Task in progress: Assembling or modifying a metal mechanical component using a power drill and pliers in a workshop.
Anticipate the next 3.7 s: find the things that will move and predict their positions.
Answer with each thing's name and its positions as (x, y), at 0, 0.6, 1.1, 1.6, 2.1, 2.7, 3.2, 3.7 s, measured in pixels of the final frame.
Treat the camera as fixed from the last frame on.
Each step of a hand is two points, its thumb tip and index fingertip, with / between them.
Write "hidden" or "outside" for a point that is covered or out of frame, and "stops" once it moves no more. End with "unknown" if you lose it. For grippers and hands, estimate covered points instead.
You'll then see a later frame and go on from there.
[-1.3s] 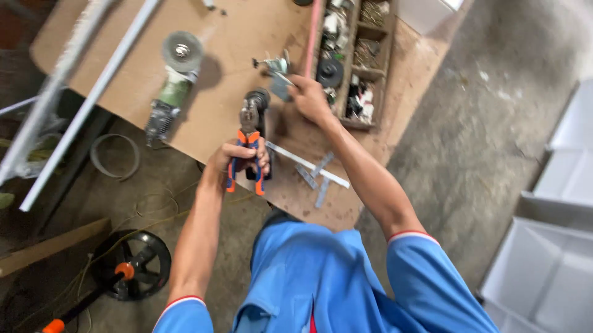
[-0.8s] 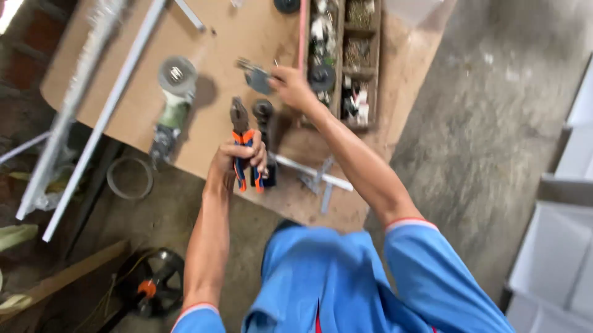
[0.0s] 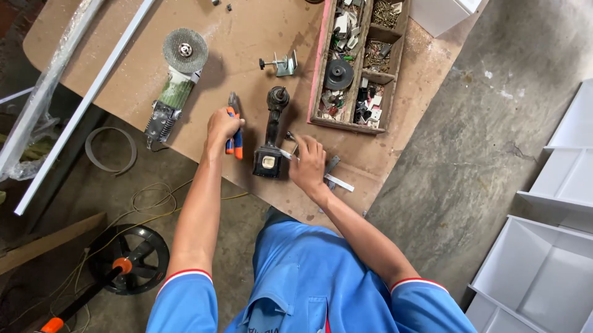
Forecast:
orange and blue pliers: (234, 126) (217, 129) stops
black cordless drill: (272, 131) (253, 127) (246, 121) (236, 123) (302, 225) outside outside outside
left hand: (244, 121)/(237, 120) (278, 103)/(276, 86) (279, 103)/(280, 90) (266, 110)/(262, 99) (260, 163)/(278, 152) (346, 260)/(359, 256) (363, 312)/(368, 308) outside/(375, 331)
right hand: (295, 155)/(299, 134) (273, 96)/(274, 87) (277, 97)/(278, 93) (293, 124)/(306, 107) (290, 196)/(287, 175) (346, 282)/(382, 272) (357, 315)/(383, 325) (391, 323)/(374, 330)

